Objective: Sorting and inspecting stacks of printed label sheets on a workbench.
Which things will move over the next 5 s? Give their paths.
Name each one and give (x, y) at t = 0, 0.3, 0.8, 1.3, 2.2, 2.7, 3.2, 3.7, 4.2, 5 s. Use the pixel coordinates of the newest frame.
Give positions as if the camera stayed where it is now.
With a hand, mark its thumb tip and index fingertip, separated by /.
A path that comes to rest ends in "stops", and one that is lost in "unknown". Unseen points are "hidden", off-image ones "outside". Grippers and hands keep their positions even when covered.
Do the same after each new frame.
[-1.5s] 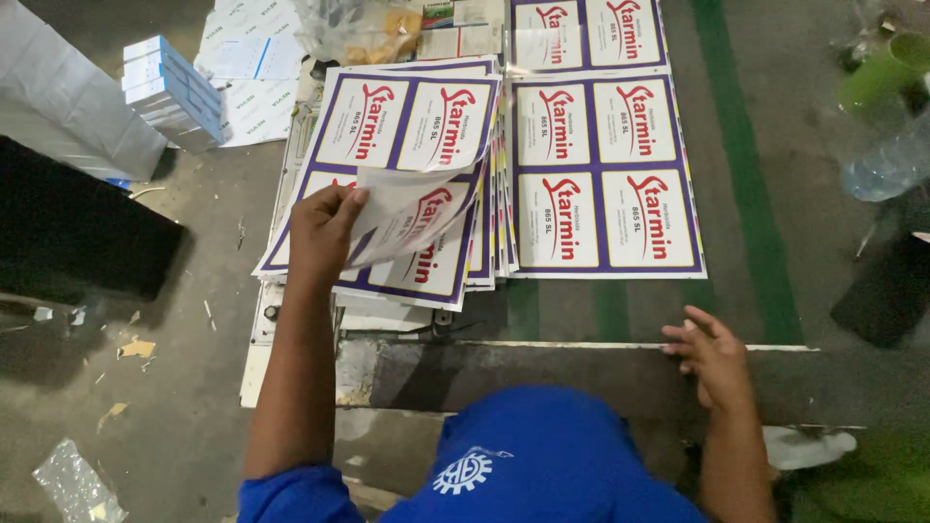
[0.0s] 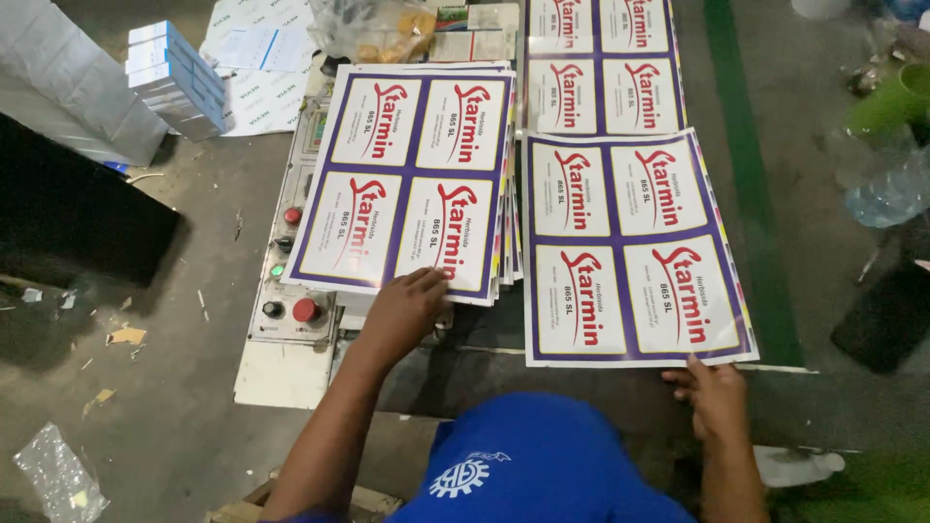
purple Starmin label sheet: (618, 243) (618, 223) (641, 33) (641, 33) (641, 33) (641, 33) (641, 33) hidden hidden hidden
purple Starmin label sheet: (407, 173) (415, 169) (426, 182) (526, 213) (620, 254) (621, 205) (637, 82) stops
purple Starmin label sheet: hidden hidden hidden (408, 183) (418, 172) (427, 182) (509, 193) (588, 236) (646, 265) (639, 187)
purple Starmin label sheet: hidden hidden hidden hidden hidden hidden (384, 203) (384, 203) (435, 180) (460, 187)
left hand: (447, 308)/(446, 285) (436, 276)/(433, 272) (491, 300)/(489, 291) (553, 337)/(554, 320) (435, 271)/(431, 272) (392, 222)/(393, 223) (572, 320)/(571, 304) (517, 316)/(511, 289) (440, 262)/(436, 259) (492, 295)/(495, 284)
right hand: (692, 358)/(690, 346) (668, 334)/(663, 327) (635, 320)/(627, 307) (623, 320)/(618, 311) (696, 375)/(694, 368) (688, 314)/(679, 307) (595, 330)/(586, 309) (676, 344)/(672, 341) (732, 386)/(728, 383) (664, 337)/(660, 324)

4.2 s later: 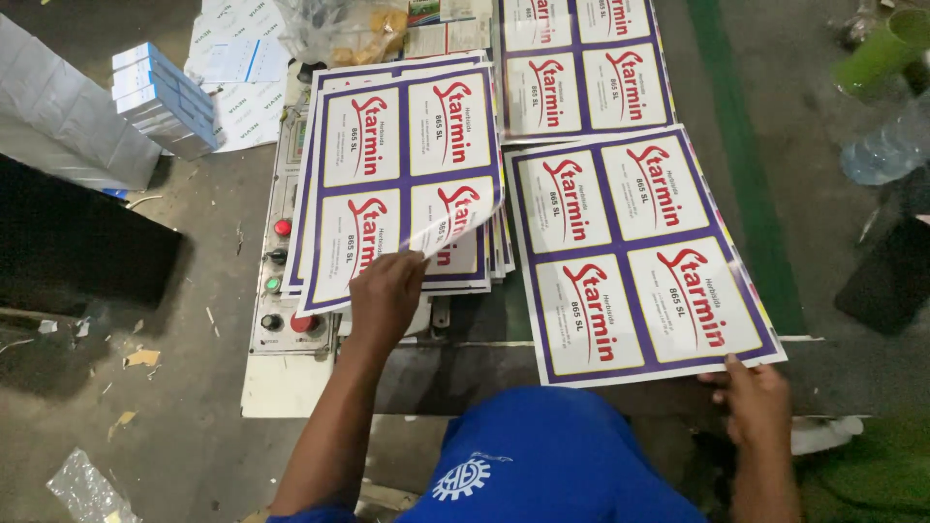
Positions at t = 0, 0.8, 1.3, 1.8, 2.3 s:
purple Starmin label sheet: (619, 248) (580, 179) stops
purple Starmin label sheet: (405, 182) (426, 188) (530, 216) (613, 242) (603, 242)
purple Starmin label sheet: hidden (318, 226) (318, 226) (318, 226) (387, 211)
left hand: (422, 262)/(418, 260) (475, 291)/(475, 280) (560, 336)/(557, 318) (450, 294)/(454, 279) (435, 285)/(439, 275)
right hand: (731, 357)/(727, 354) (657, 315)/(654, 301) (626, 316)/(620, 310) (716, 347)/(715, 336) (689, 351)/(686, 344)

